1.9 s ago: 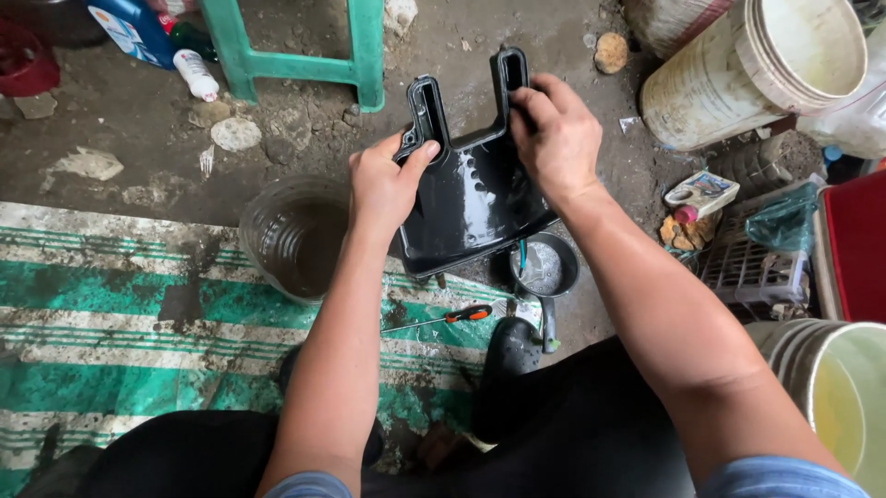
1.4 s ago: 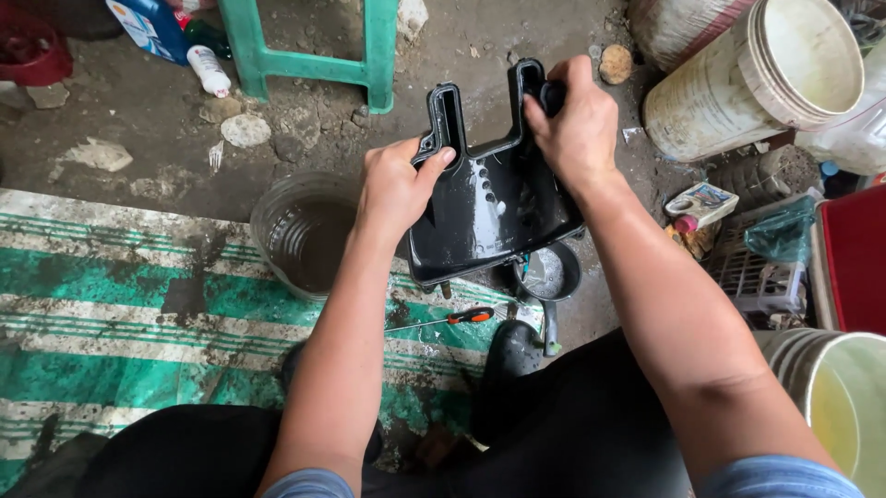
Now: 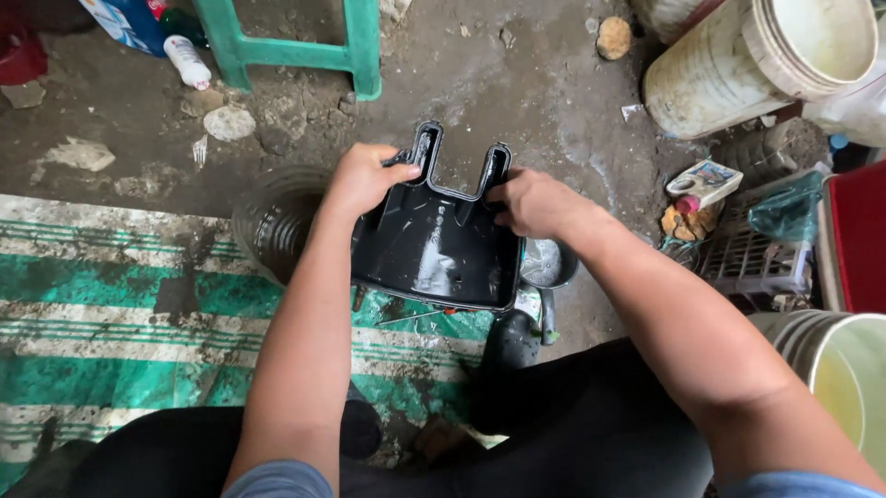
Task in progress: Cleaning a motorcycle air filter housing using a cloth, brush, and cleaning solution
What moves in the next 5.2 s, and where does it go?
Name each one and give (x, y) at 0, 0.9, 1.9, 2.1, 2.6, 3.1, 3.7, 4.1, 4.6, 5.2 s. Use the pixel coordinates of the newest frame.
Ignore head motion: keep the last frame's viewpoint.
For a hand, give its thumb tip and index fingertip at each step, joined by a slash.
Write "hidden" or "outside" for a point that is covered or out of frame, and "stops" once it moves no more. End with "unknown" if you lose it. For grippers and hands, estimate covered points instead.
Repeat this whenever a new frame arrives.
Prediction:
black air filter cover with red Racing Boy sticker: (438, 238) (444, 189) (460, 191) (457, 186) (460, 162) (471, 157) (463, 165) (447, 183) (463, 183) (396, 76)
dark cleaning cloth: hidden (539, 266) (545, 261) (531, 269) (528, 269) (515, 292) (524, 274) (550, 222) (507, 39) (615, 109)
left hand: (410, 169)/(404, 159) (393, 172)/(377, 171) (411, 167)/(395, 166) (405, 165)/(387, 166) (417, 157)/(396, 160) (407, 150)/(384, 152) (408, 163)/(386, 164) (395, 166)/(374, 154) (412, 166)/(394, 154) (460, 90)/(502, 78)
right hand: (496, 219)/(489, 202) (541, 261)/(541, 256) (553, 261)/(557, 257) (527, 275)/(534, 264) (534, 281)/(537, 263) (508, 293)/(519, 280) (516, 268)/(520, 270) (538, 231)/(531, 214) (502, 66)/(492, 71) (600, 110)/(598, 91)

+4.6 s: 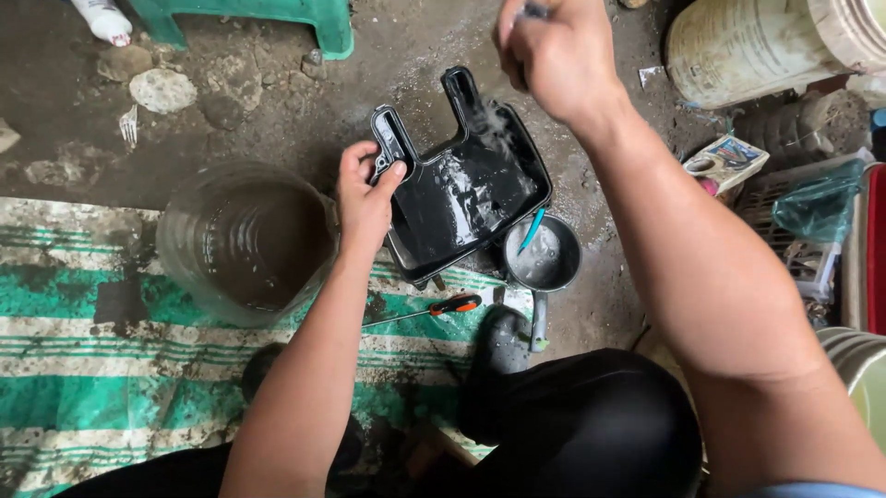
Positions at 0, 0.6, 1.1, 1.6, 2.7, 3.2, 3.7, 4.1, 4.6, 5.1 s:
black air filter cover with red Racing Boy sticker: (462, 187) (378, 55) (470, 134) (468, 149) (494, 139) (443, 140) (445, 128) (480, 120) (471, 90) (460, 75)
dark cleaning cloth: (532, 17) (675, 127) (631, 127) (580, 120) hidden (521, 254) (536, 249) (527, 111) (619, 164) (608, 165)
left hand: (401, 165)/(379, 149) (462, 73)/(518, 60) (359, 118)/(336, 89) (387, 131)/(346, 70) (415, 176)/(400, 103) (368, 189)/(344, 118) (389, 148)/(353, 120) (429, 165)/(420, 131) (442, 136)/(404, 74) (440, 143)/(461, 142)
right hand: (523, 55)/(508, 63) (655, 128)/(654, 100) (611, 138)/(601, 80) (562, 137)/(558, 94) (589, 118)/(587, 124) (523, 271)/(535, 263) (522, 259)/(517, 239) (536, 98)/(508, 113) (605, 159)/(584, 156) (588, 109)/(585, 150)

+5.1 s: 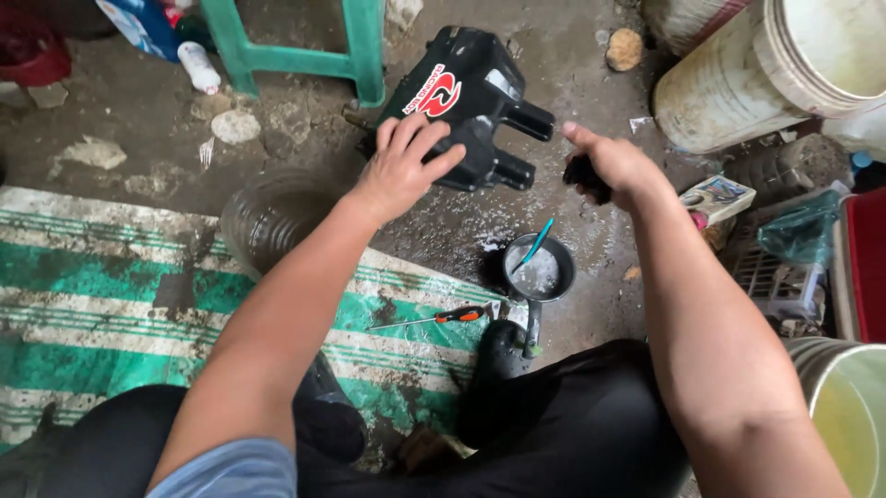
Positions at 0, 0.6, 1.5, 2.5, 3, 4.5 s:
black air filter cover with red Racing Boy sticker: (460, 100) (492, 63) (470, 115) (454, 141) (458, 145) (467, 146)
dark cleaning cloth: (584, 176) (571, 164) hidden (548, 78) (596, 91) (593, 105)
left hand: (445, 151)/(460, 149) (402, 127)/(333, 59) (382, 108)/(422, 133) (370, 153)/(399, 151) (373, 154)/(397, 147) (402, 148)/(401, 175)
right hand: (563, 130)/(566, 166) (545, 133)/(557, 148) (508, 98)/(511, 94) (535, 110)/(535, 78) (623, 101)/(613, 60) (595, 84)/(603, 73)

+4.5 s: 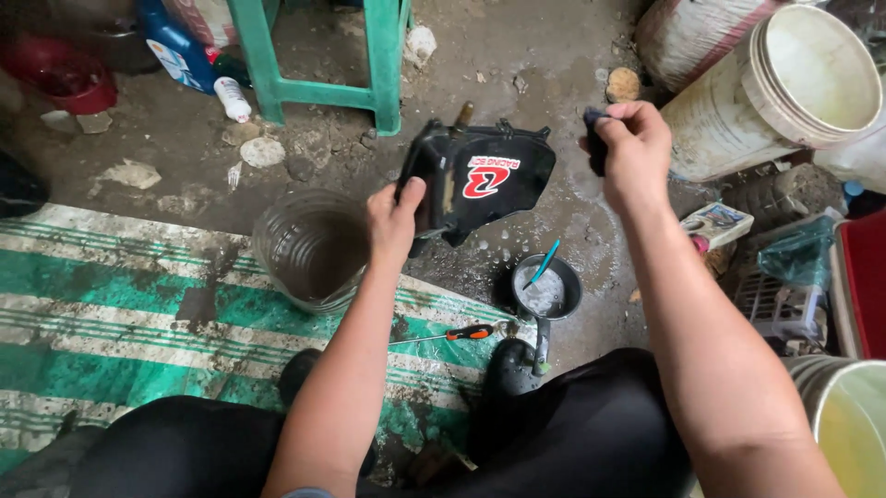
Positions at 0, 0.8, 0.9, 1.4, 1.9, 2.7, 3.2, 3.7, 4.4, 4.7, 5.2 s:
black air filter cover with red Racing Boy sticker: (479, 177) (485, 211) (487, 209) (482, 208) (481, 211) (499, 215) (482, 200) (494, 207) (487, 202) stops
dark cleaning cloth: (597, 141) (500, 156) (502, 154) (581, 142) (509, 152) (572, 169) (512, 143) (522, 150) (512, 159) (502, 170) (503, 157)
left hand: (418, 179)/(416, 204) (465, 205)/(444, 221) (466, 204)/(438, 225) (442, 196)/(433, 220) (455, 196)/(430, 224) (424, 195)/(422, 230) (416, 188)/(421, 227) (434, 201)/(424, 231) (427, 205)/(426, 232) (421, 199)/(431, 227) (418, 189)/(426, 224)
right hand: (598, 122)/(605, 113) (489, 167)/(477, 161) (494, 166)/(477, 159) (580, 109)/(589, 116) (488, 161)/(485, 154) (562, 137)/(565, 127) (504, 142)/(497, 127) (487, 170)/(489, 151) (493, 147)/(494, 149) (479, 157)/(481, 161) (480, 157)/(462, 148)

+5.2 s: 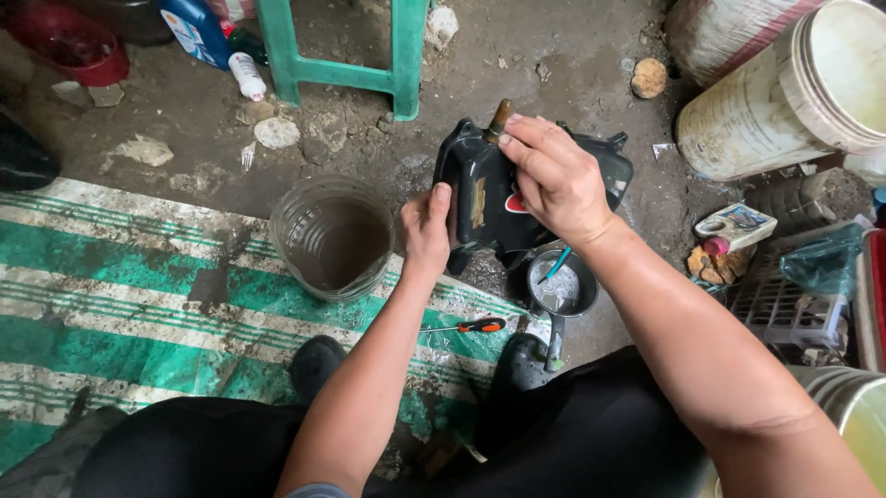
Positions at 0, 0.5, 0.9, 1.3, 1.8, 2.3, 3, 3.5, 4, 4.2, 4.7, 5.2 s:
black air filter cover with red Racing Boy sticker: (512, 194) (496, 177) (514, 185) (554, 166) (491, 149) (511, 117) (476, 156) (316, 67) outside outside outside hidden
dark cleaning cloth: (539, 154) (541, 141) (561, 131) (590, 145) (612, 156) (568, 169) (561, 209) hidden hidden hidden hidden hidden
black air filter housing with round port: hidden hidden hidden hidden hidden hidden outside outside outside outside (586, 69) (490, 120)
left hand: (444, 182)/(449, 218) (414, 178)/(416, 212) (421, 191)/(437, 216) (412, 167)/(446, 179) (493, 153)/(447, 148) (503, 164)/(505, 120) (445, 114)/(436, 110) (197, 22)/(204, 12) outside outside outside (447, 91)/(441, 112)
right hand: (515, 153)/(497, 143) (534, 148)/(527, 155) (578, 129)/(568, 100) (464, 197)/(458, 133) (625, 128)/(612, 133) (579, 126)/(547, 137) (545, 179)/(548, 182) outside outside outside (585, 197)/(659, 124) (533, 244)/(561, 168)

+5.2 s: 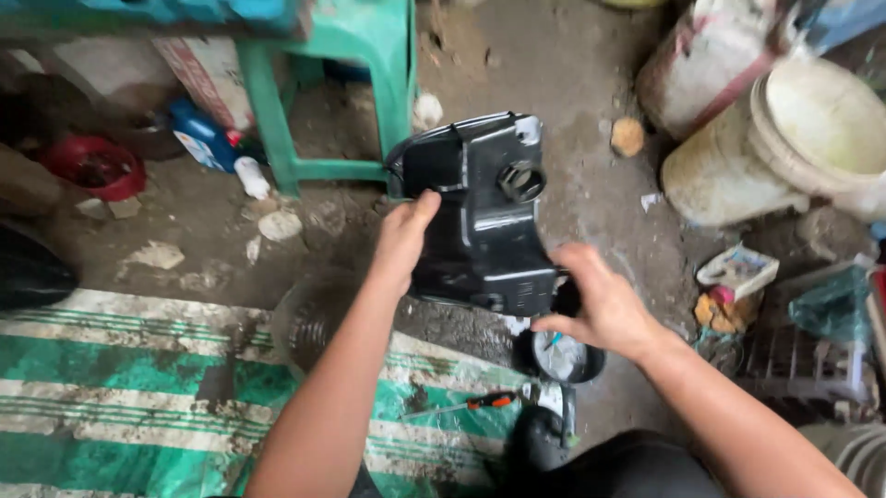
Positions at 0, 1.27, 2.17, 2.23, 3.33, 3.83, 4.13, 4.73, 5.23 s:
dark cleaning cloth: hidden hidden hidden hidden (559, 216) (574, 227) (568, 378) (575, 275) (503, 157)
black air filter housing with round port: (478, 214) (508, 247) (481, 256) (474, 246) (479, 245) (488, 236) (483, 225) (490, 236) (505, 229)
left hand: (435, 192)/(433, 205) (451, 220)/(469, 255) (470, 210)/(447, 236) (466, 207)/(439, 230) (474, 237)/(460, 229) (473, 246)/(462, 236) (482, 247)/(474, 210) (484, 237)/(467, 207) (482, 222)/(470, 200)
right hand: (533, 327)/(551, 252) (539, 368)/(548, 367) unknown

